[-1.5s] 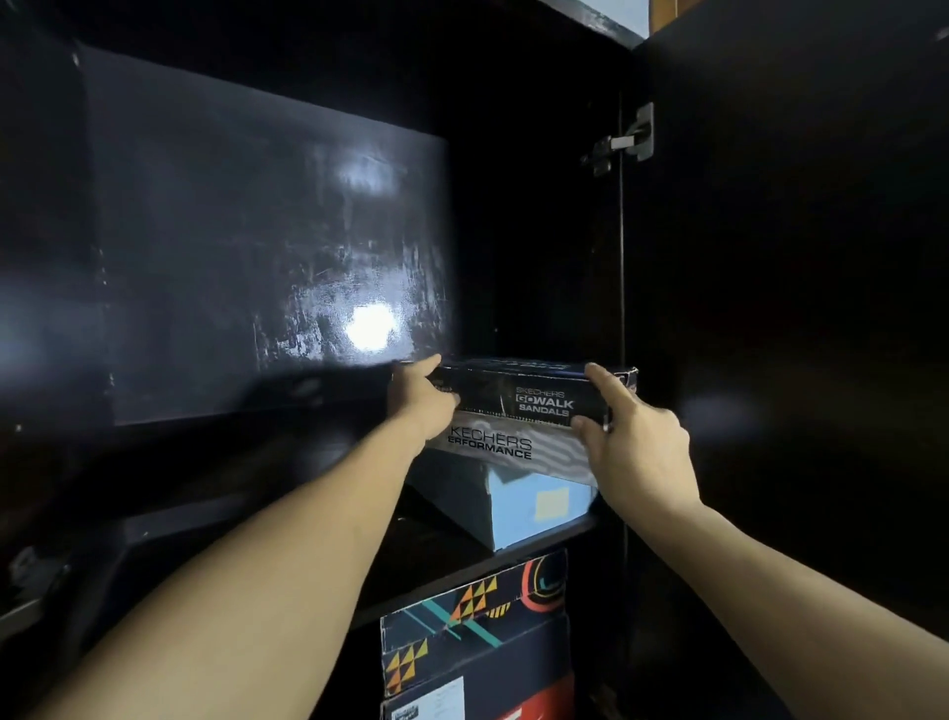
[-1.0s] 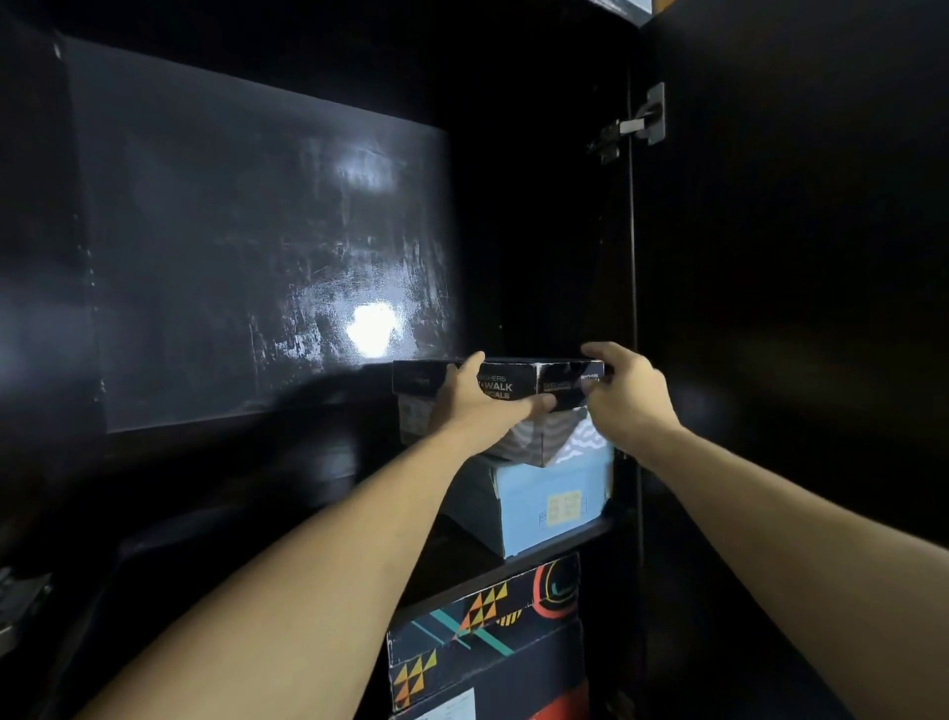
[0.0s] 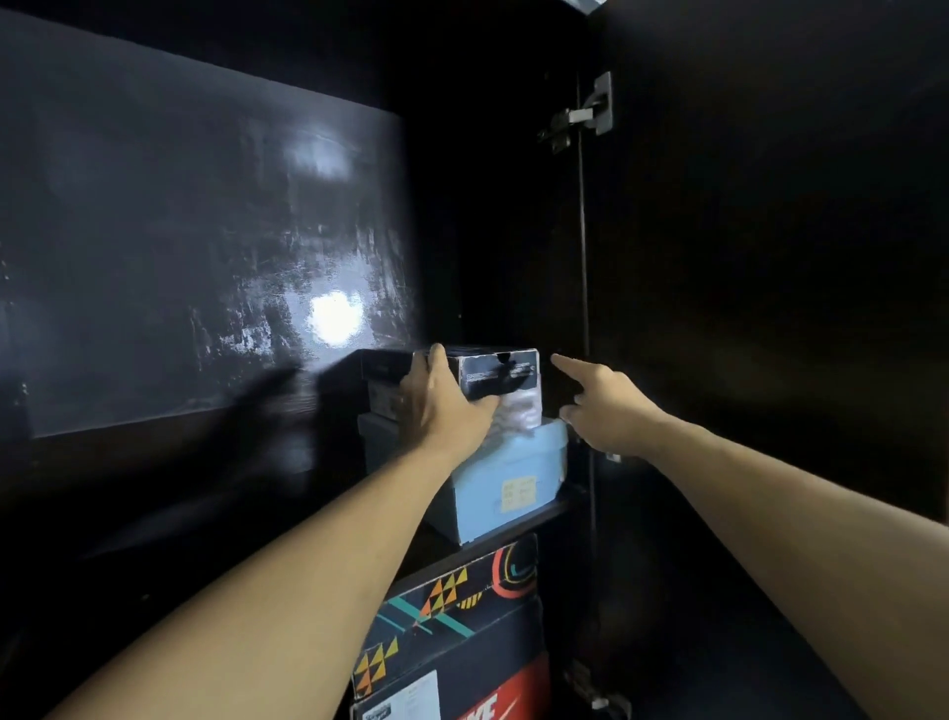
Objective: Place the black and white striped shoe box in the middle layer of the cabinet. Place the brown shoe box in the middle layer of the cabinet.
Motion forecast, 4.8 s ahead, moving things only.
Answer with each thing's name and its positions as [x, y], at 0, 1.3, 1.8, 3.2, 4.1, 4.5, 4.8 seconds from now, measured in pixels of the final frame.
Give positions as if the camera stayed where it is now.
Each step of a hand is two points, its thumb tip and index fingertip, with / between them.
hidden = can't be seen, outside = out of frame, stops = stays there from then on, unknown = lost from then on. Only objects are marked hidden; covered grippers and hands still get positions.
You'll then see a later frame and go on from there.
plain brown shoe box: hidden hidden hidden hidden [907, 665] [655, 393] [565, 287]

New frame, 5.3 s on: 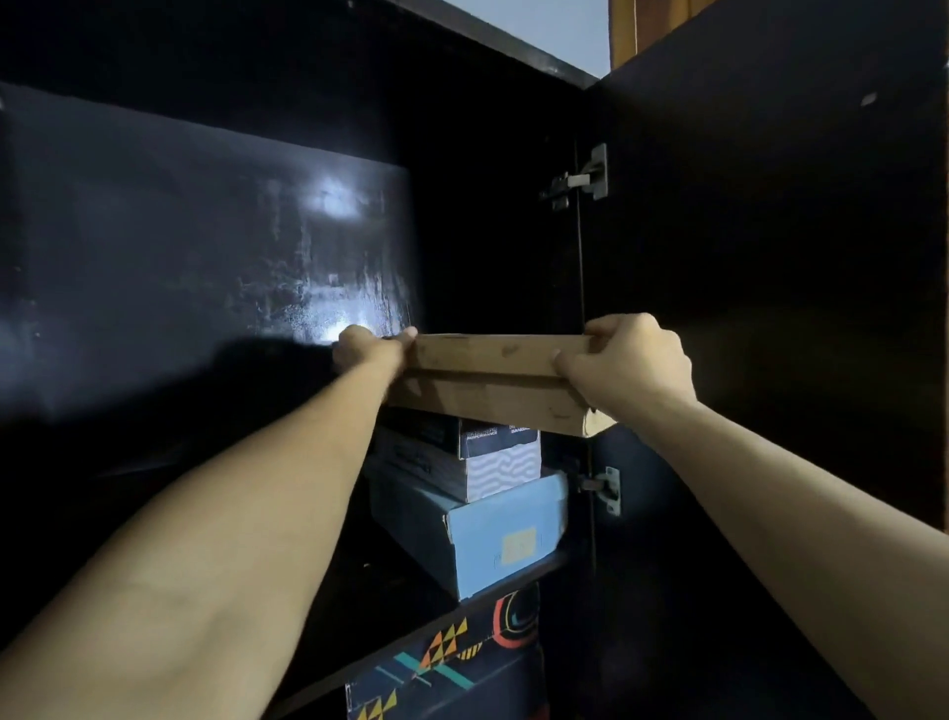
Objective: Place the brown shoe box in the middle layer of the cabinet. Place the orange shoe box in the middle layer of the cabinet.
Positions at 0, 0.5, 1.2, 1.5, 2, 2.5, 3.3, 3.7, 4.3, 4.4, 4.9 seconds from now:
plain brown shoe box: [489, 380] [470, 375] [479, 369] [461, 369] stops
left hand: [411, 327]/[380, 339] [483, 346]/[435, 322] [491, 350]/[438, 311] [699, 442]/[642, 394] unknown
right hand: [566, 348]/[584, 325] [526, 377]/[540, 332] [591, 407]/[567, 357] [752, 468]/[737, 410] unknown

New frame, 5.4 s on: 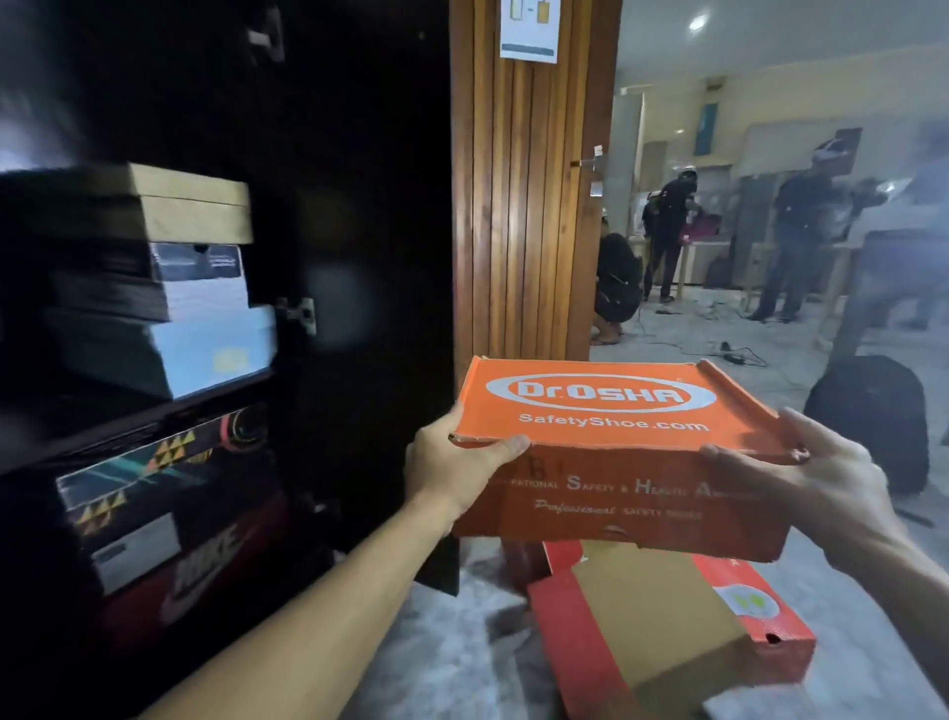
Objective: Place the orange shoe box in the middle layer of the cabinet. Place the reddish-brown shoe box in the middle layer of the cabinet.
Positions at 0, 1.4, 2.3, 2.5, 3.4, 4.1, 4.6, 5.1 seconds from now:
orange Dr.OSHA shoe box: [615, 450] outside outside outside outside stops
left hand: [528, 435]/[497, 408] outside outside outside [122, 432]/[112, 424] [561, 538]/[540, 526] [614, 628]/[575, 585] [611, 682]/[548, 625]
right hand: [707, 447]/[747, 431] [118, 295]/[182, 265] [80, 356]/[59, 333] [62, 358]/[32, 317] [205, 393]/[200, 374] [635, 522]/[632, 501] [720, 620]/[725, 585] [704, 627]/[699, 571]

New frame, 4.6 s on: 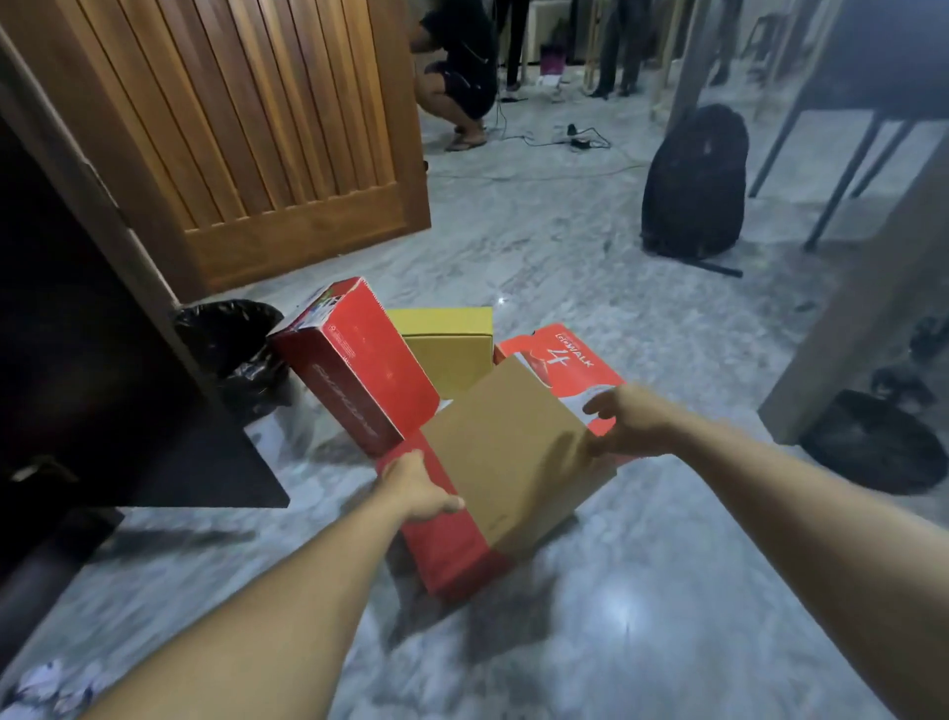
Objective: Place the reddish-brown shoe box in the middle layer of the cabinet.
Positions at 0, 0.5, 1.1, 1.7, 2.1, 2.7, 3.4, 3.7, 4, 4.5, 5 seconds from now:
red and brown shoe box: [497, 472] [491, 466] [480, 416] [95, 464] hidden hidden hidden hidden hidden hidden hidden
left hand: [467, 502]/[421, 460] [474, 553]/[406, 500] [390, 463]/[327, 404] outside unknown
right hand: [582, 453]/[585, 408] [567, 459]/[558, 399] [573, 392]/[564, 318] [303, 388]/[295, 204] unknown

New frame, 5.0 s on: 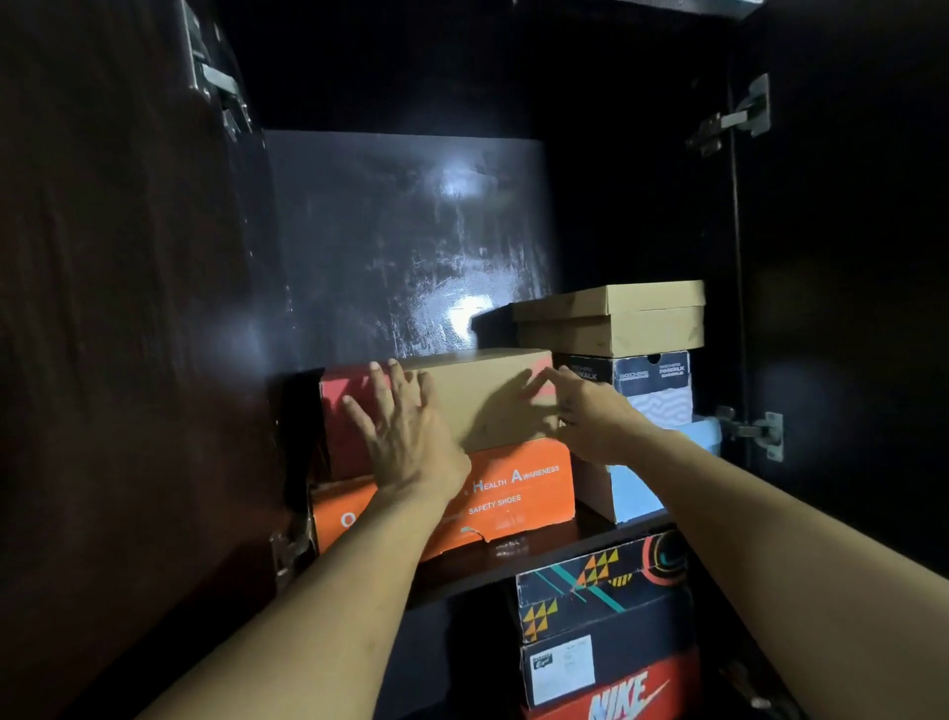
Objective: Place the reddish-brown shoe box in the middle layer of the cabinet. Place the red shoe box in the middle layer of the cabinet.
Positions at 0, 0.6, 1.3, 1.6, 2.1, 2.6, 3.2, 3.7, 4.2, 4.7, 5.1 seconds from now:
red and brown shoe box: [445, 410] [440, 383] stops
red Skechers GoWalk shoe box: hidden hidden hidden hidden hidden hidden hidden hidden outside [705, 302] [522, 219]
left hand: [448, 443]/[419, 369] outside unknown
right hand: [555, 424]/[540, 369] outside unknown

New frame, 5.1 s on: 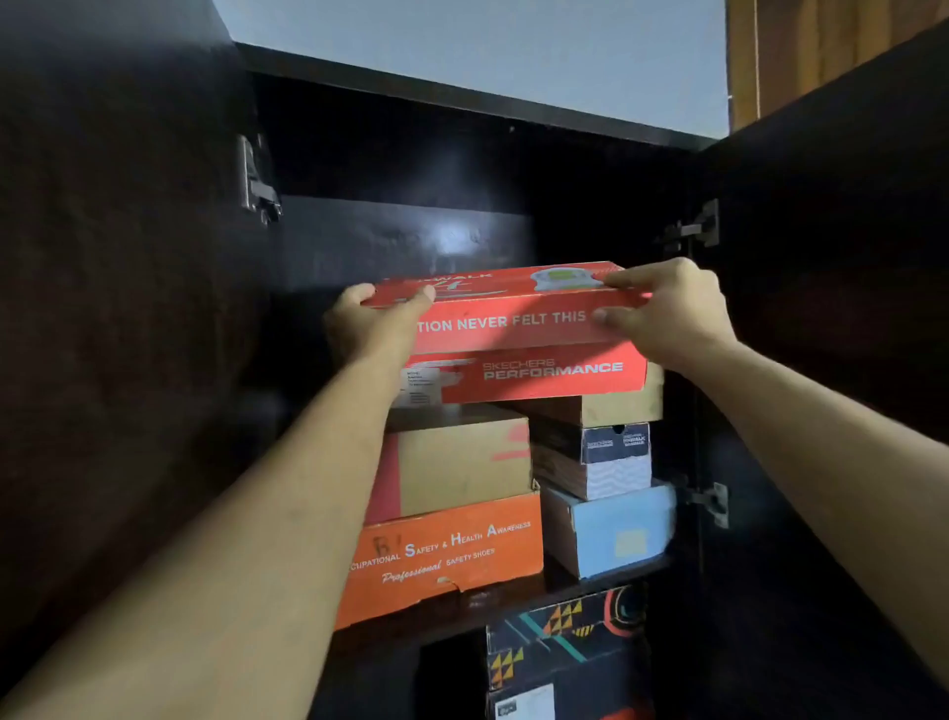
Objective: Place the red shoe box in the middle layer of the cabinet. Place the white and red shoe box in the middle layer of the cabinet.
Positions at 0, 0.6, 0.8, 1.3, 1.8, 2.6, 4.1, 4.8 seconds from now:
red Skechers GoWalk shoe box: [507, 334] [426, 376] [426, 383] [425, 382] [416, 385] hidden hidden hidden
left hand: [437, 283]/[390, 285] [346, 366]/[309, 318] [363, 385]/[317, 333] [379, 399]/[328, 330] [556, 485]/[551, 455] outside outside outside
right hand: [593, 310]/[606, 270] [500, 353]/[507, 332] [502, 361]/[499, 336] [508, 374]/[506, 334] [596, 425]/[594, 388] outside outside outside

